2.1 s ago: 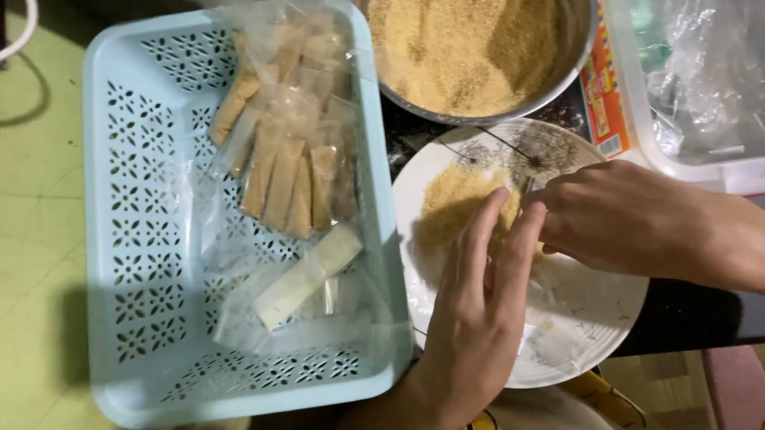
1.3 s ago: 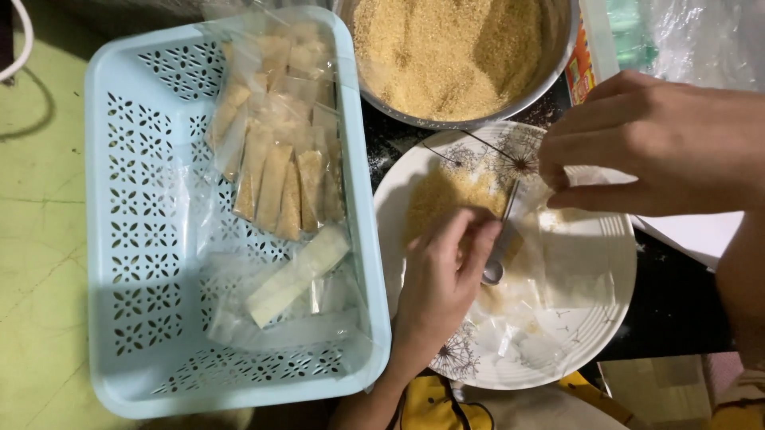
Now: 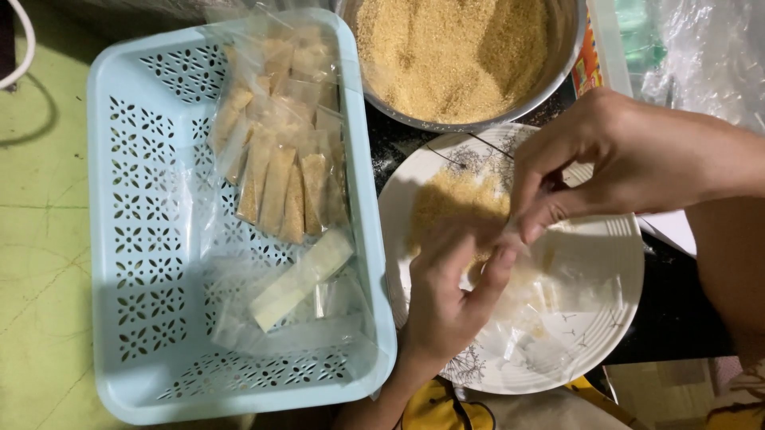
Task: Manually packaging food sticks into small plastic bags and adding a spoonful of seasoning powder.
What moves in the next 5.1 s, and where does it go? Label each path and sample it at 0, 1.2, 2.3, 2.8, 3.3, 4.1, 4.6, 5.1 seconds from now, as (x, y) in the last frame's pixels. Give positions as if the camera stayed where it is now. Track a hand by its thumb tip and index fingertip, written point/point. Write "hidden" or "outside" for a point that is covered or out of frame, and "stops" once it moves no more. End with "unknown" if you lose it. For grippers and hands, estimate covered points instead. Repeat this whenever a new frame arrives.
small gray measuring spoon: (504, 235) (504, 235) (504, 235) (508, 225) (556, 140) (558, 200) (531, 167) (527, 28)
narrow clear plastic bag: (508, 241) (488, 233) (482, 206) (466, 204) (471, 210) (469, 207) (468, 218) (476, 210)
left hand: (508, 253)/(511, 255) (494, 243)/(487, 226) (482, 217)/(476, 222) (477, 219)/(470, 214) (473, 226)/(460, 217) (470, 224)/(461, 214) (480, 231)/(473, 228) (483, 229)/(477, 221)
right hand: (529, 243)/(518, 236) (520, 251)/(501, 216) (524, 210)/(522, 211) (517, 211)/(509, 212) (592, 134)/(560, 121) (588, 202)/(554, 183) (583, 166)/(537, 150) (583, 21)/(540, 18)

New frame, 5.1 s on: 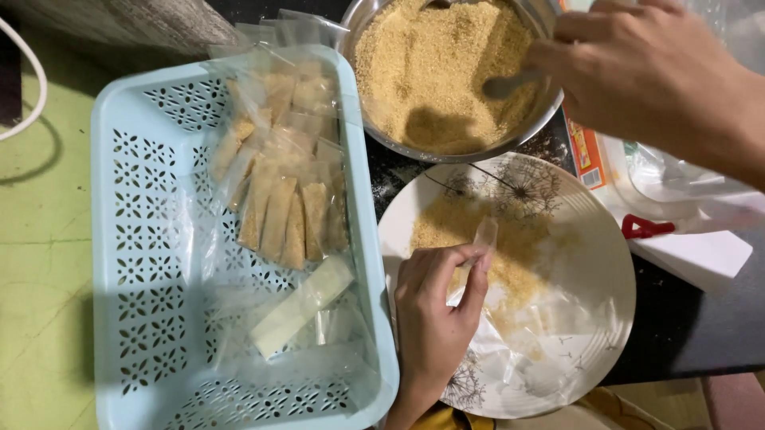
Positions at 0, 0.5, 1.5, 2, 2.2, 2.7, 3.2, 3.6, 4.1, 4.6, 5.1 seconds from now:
small gray measuring spoon: (526, 78) (487, 83) (475, 75) (480, 106) (517, 137) (530, 194) (535, 210) (513, 104) (463, 110) (528, 147) (534, 194)
narrow clear plastic bag: (480, 245) (476, 241) (470, 242) (462, 243) (464, 236) (468, 234) (469, 237) (471, 242) (462, 241) stops
left hand: (488, 264)/(481, 256) (481, 260)/(477, 254) (474, 257)/(469, 250) (465, 251)/(461, 244) (464, 249)/(459, 245) (472, 249)/(462, 237) (468, 247)/(462, 236) (469, 255)/(461, 238) (471, 252)/(461, 236) stops
right hand: (577, 65)/(536, 61) (510, 54)/(485, 73) (474, 60)/(470, 63) (493, 102)/(474, 96) (529, 153)/(499, 126) (529, 185)/(525, 172) (569, 182)/(535, 189) (534, 95)/(509, 90) (468, 107)/(451, 104) (546, 160)/(517, 137) (542, 189)/(524, 174)

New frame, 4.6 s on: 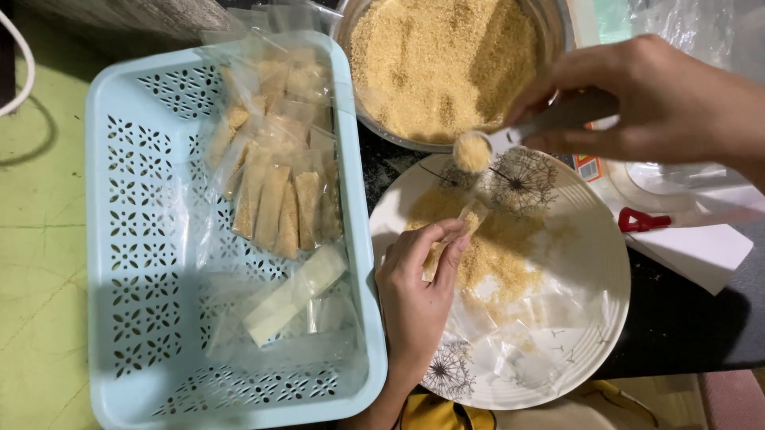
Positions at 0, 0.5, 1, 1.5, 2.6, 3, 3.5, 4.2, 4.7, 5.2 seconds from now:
small gray measuring spoon: (521, 131) (523, 179) (513, 191) (477, 85) (519, 180) (509, 186) (488, 93) (481, 101) (516, 177) (509, 180)
right hand: (544, 149)/(515, 125) (538, 179)/(520, 162) (537, 181)/(529, 177) (499, 78)/(476, 74) (535, 180)/(509, 166) (546, 166)/(512, 171) (498, 90)/(483, 82) (496, 101)/(478, 98) (525, 176)/(504, 172) (538, 168)/(509, 168)

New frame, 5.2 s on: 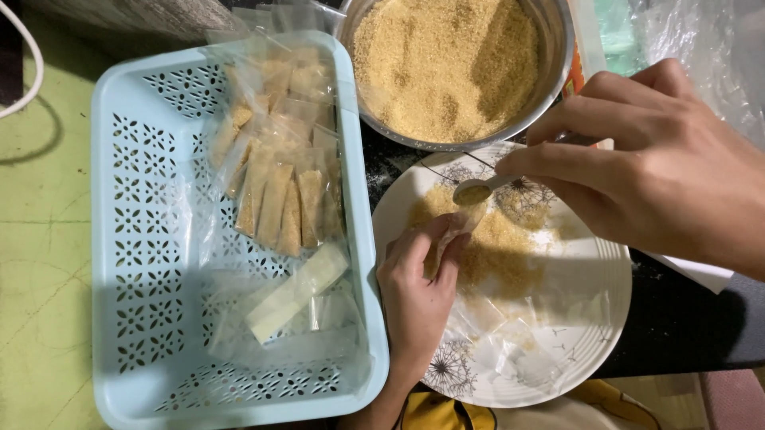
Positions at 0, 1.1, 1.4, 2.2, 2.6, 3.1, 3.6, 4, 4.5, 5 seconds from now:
small gray measuring spoon: (507, 178) (450, 104) (496, 115) (499, 175) (498, 179) (459, 75) (474, 98) (514, 167) (502, 184) (502, 190)
right hand: (535, 166)/(507, 166) (473, 97)/(451, 97) (507, 127)/(486, 110) (522, 165)/(498, 169) (538, 165)/(508, 171) (469, 68)/(459, 64) (485, 102)/(471, 94) (522, 175)/(502, 163) (530, 162)/(508, 171) (515, 209)/(498, 179)

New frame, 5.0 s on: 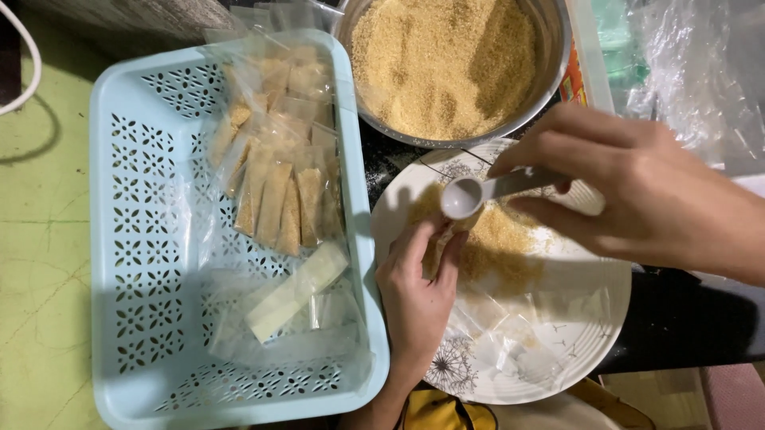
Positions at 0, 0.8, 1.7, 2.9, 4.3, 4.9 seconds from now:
small gray measuring spoon: (504, 185) (519, 186) (453, 111) (517, 169) (471, 91) (527, 162)
left hand: (459, 240)/(446, 227) (478, 247)/(462, 227) (467, 240)/(456, 224) (472, 236)/(459, 217) (471, 243)/(456, 226) (462, 243)/(451, 220)
right hand: (517, 204)/(501, 175) (513, 220)/(486, 206) (473, 109)/(447, 109) (550, 144)/(513, 152) (485, 94)/(462, 87) (551, 159)/(515, 151)

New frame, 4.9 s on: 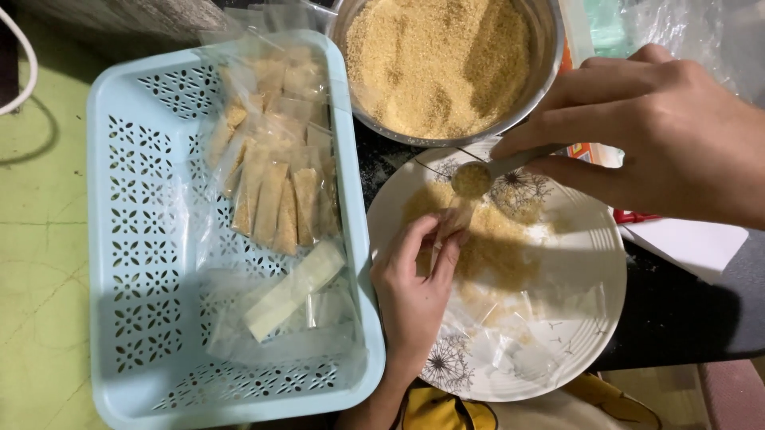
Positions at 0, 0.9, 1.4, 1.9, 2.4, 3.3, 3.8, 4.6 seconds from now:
small gray measuring spoon: (512, 162) (507, 190) (534, 262) (511, 257) stops
narrow clear plastic bag: (453, 225) (456, 227) (457, 225) (473, 223) (468, 190) (463, 200) (466, 193) (476, 212)
left hand: (452, 242)/(442, 220) (469, 240)/(447, 218) (463, 240)/(451, 219) (484, 255)/(463, 207) (474, 244)/(464, 223) (478, 243)/(456, 228) (469, 241)/(457, 220) (484, 247)/(458, 219)
right hand: (537, 159)/(501, 151) (546, 181)/(529, 175) (546, 263)/(532, 255) (484, 196)/(485, 188) (475, 175)/(463, 107) (459, 188)/(452, 179) (478, 152)/(465, 143) (481, 183)/(470, 179)

